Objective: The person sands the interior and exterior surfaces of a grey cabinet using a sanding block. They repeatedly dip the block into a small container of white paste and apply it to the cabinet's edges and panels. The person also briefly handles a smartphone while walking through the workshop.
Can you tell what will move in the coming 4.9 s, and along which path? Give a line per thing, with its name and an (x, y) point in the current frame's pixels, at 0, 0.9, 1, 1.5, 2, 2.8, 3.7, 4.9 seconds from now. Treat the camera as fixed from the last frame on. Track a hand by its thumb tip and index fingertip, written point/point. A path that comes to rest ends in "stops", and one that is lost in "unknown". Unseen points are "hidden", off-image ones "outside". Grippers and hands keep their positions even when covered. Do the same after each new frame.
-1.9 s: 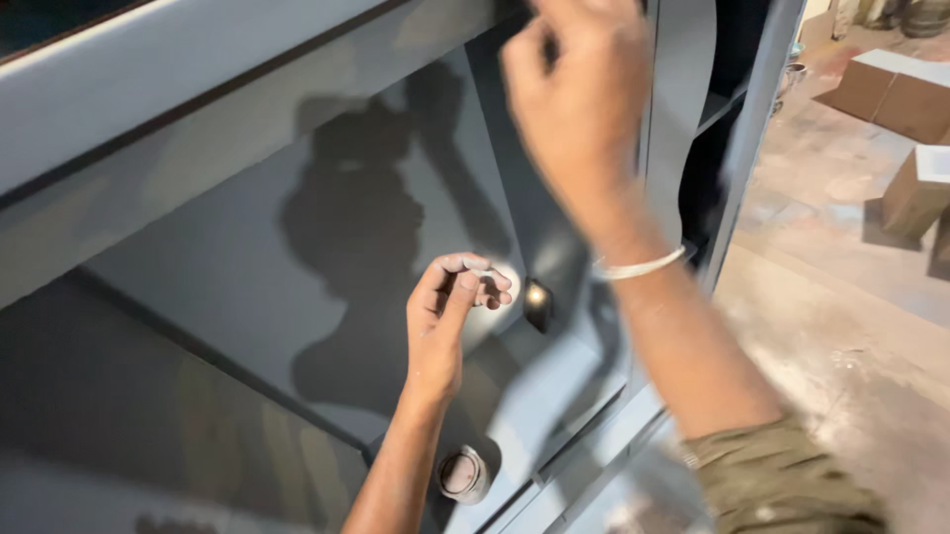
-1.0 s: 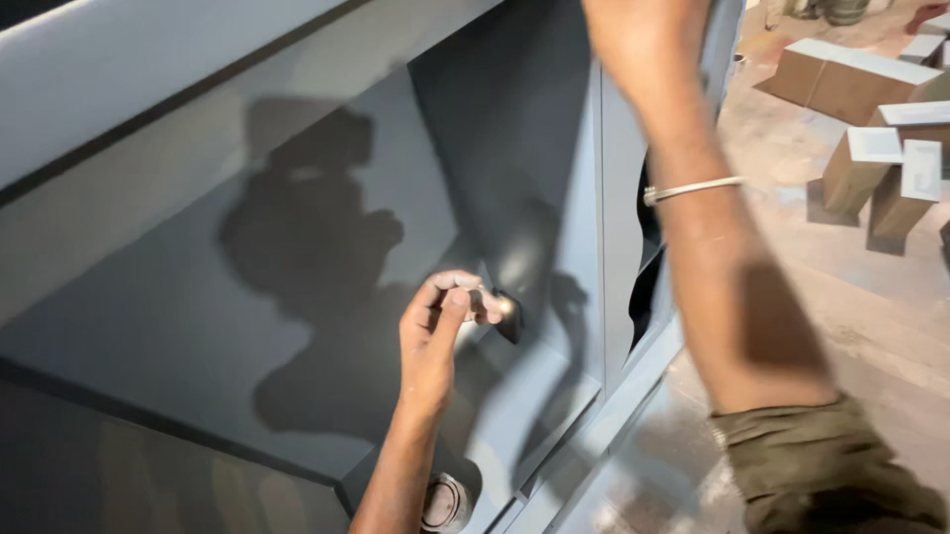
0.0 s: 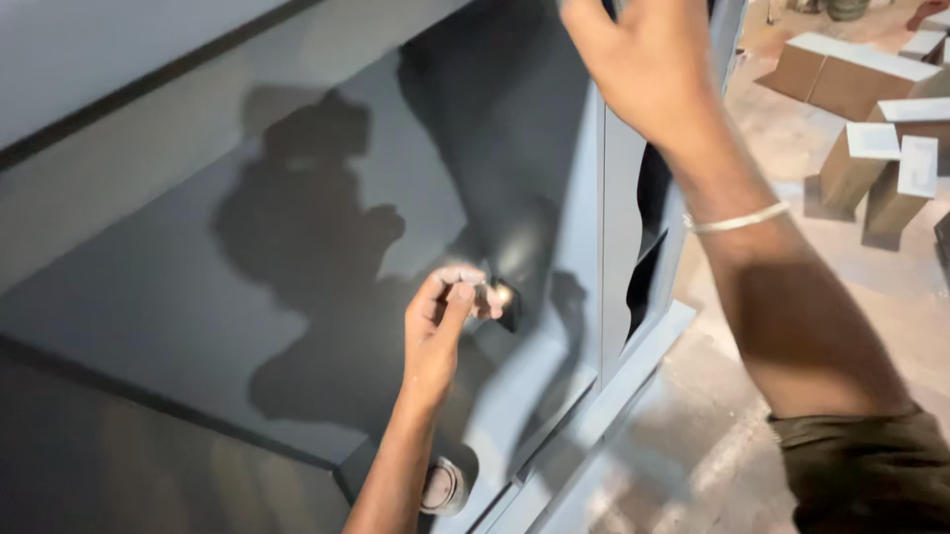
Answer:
flat blue and white scraper card: hidden outside outside outside outside outside (497, 409) (514, 368)
left hand: (466, 293)/(481, 287) outside/(205, 509) outside/(211, 517) outside outside outside/(251, 531) (333, 490)/(311, 480) (204, 289)/(112, 266)

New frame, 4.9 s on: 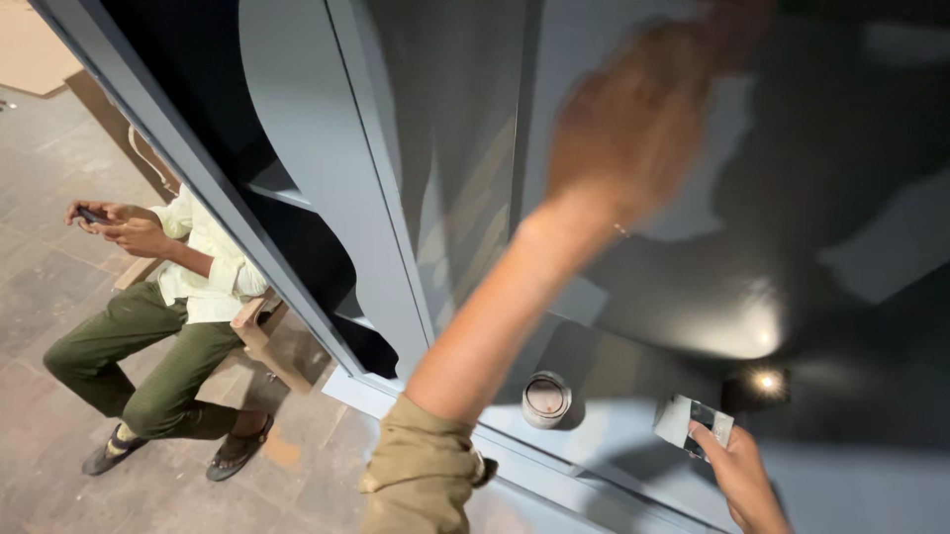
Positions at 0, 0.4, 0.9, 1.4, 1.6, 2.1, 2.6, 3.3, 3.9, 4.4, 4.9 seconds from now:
flat blue and white scraper card: (695, 427) (677, 449) (621, 454) (604, 426) (598, 431) (560, 402) (567, 407) (605, 424) (733, 456) (845, 531) (761, 531)
round metal tin lid: (546, 396) (546, 396) (550, 401) (552, 391) (534, 382) (512, 397) (512, 395) (521, 390) (556, 393) stops
black smartphone with lit flashlight: (757, 390) (757, 390) (757, 390) (757, 390) (757, 390) (757, 390) (757, 390) (757, 390) (757, 390) (757, 390) (786, 391)
left hand: (693, 116)/(701, 33) (588, 348)/(588, 332) (565, 419)/(554, 372) (567, 408)/(551, 369) (543, 378)/(540, 362) (495, 394)/(507, 387) (500, 397)/(508, 389) (519, 391)/(511, 381) (569, 418)/(555, 372) (655, 416)/(648, 382) (762, 415)/(771, 362)
right hand: (695, 428)/(684, 428) (680, 451)/(670, 438) (620, 449)/(612, 448) (603, 422)/(598, 424) (599, 423)/(597, 424) (559, 392)/(567, 391) (570, 399)/(574, 397) (614, 432)/(610, 427) (755, 478)/(754, 461) outside outside/(770, 533)

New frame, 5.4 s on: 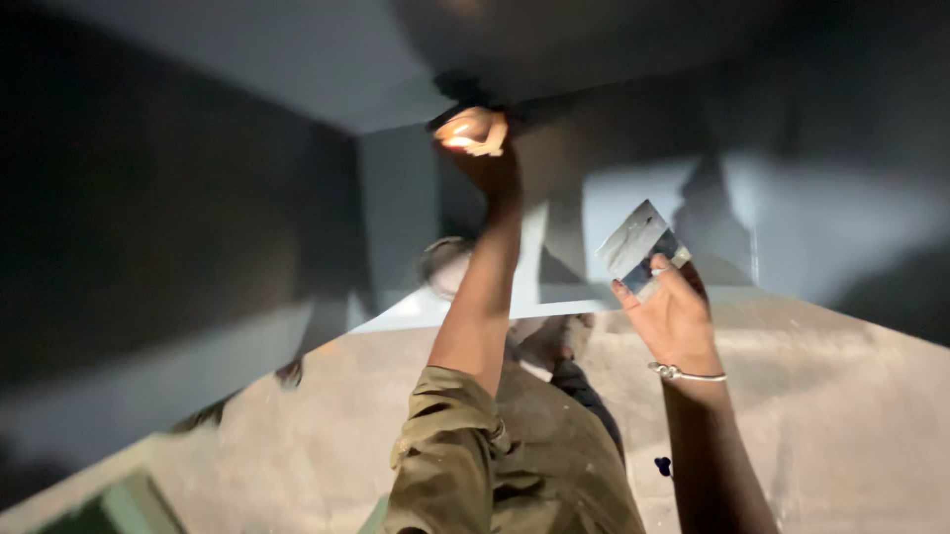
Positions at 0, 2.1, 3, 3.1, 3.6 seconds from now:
flat blue and white scraper card: (644, 252) hidden outside outside hidden
left hand: (523, 125)/(474, 108) (911, 204)/outside (895, 235)/(924, 245) (889, 233)/(920, 239) (941, 178)/outside

